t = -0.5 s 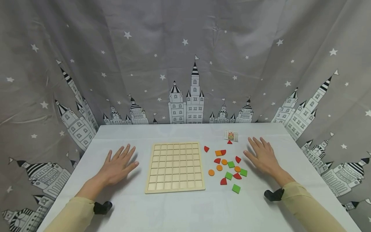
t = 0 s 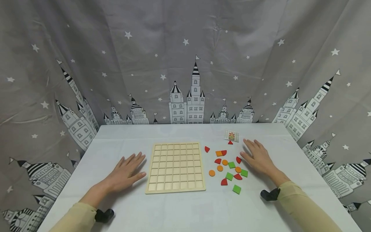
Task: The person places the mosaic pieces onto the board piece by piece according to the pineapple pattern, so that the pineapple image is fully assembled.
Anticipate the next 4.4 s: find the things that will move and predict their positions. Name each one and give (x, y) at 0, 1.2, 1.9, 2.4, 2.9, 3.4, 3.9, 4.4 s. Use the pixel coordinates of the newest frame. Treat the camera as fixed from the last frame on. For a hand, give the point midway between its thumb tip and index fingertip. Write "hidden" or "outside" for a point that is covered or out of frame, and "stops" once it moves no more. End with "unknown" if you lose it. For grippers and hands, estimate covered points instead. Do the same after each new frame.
left hand: (138, 163) (145, 179) stops
right hand: (235, 146) (233, 144) (225, 142) (224, 142) (225, 146) stops

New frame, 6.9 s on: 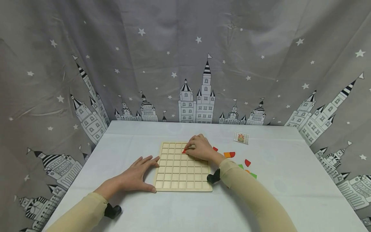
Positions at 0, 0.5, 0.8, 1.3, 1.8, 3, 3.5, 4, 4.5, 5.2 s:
orange square piece: (227, 155) (227, 155) (227, 155) (227, 155) (227, 155) (225, 154) (224, 154) (224, 154) (221, 153) (190, 155)
right hand: (179, 150) (178, 151) (181, 150) (203, 144) (224, 149) (219, 154) (218, 154) (218, 154) (216, 152) (186, 155)

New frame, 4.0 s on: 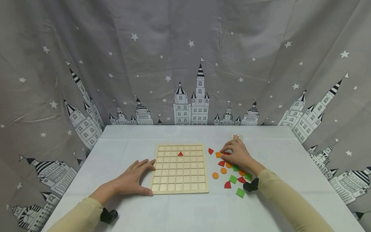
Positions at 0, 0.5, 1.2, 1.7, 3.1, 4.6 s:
orange square piece: (219, 155) (217, 154) (186, 157) (181, 159) stops
right hand: (214, 155) (212, 153) (182, 157) (176, 158) (176, 159) (218, 151)

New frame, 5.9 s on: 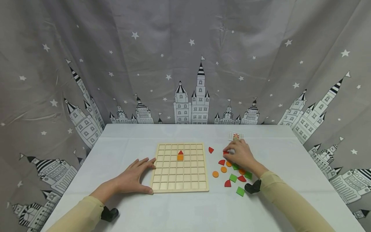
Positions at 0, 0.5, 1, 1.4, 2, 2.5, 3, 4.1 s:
red quarter-circle piece: (225, 153) (226, 153) (225, 153) (225, 153) (225, 153) (210, 150) (188, 156) (187, 156)
right hand: (216, 153) (216, 153) (217, 154) (216, 153) (216, 153) (199, 151) (179, 157) (178, 157)

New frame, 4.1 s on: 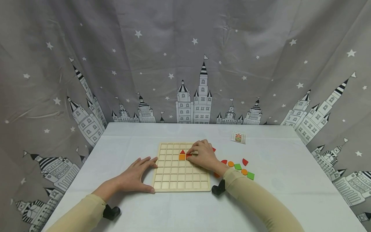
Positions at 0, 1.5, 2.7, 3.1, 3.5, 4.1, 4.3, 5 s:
red quarter-circle piece: (214, 150) (213, 150) (213, 151) (213, 151) (213, 151) (189, 151) (180, 154) (175, 157)
right hand: (180, 156) (208, 151) (209, 152) (208, 151) (208, 151) (184, 152) (176, 154) (171, 156)

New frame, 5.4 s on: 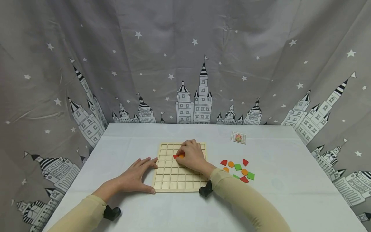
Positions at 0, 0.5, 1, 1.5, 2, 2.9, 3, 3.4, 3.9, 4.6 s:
orange circle piece: (231, 164) (231, 164) (231, 164) (231, 164) (231, 164) (231, 163) (231, 163) (230, 163) (230, 161) (212, 155)
right hand: (171, 157) (171, 156) (182, 149) (209, 149) (231, 160) (225, 163) (225, 162) (224, 162) (224, 162) (206, 155)

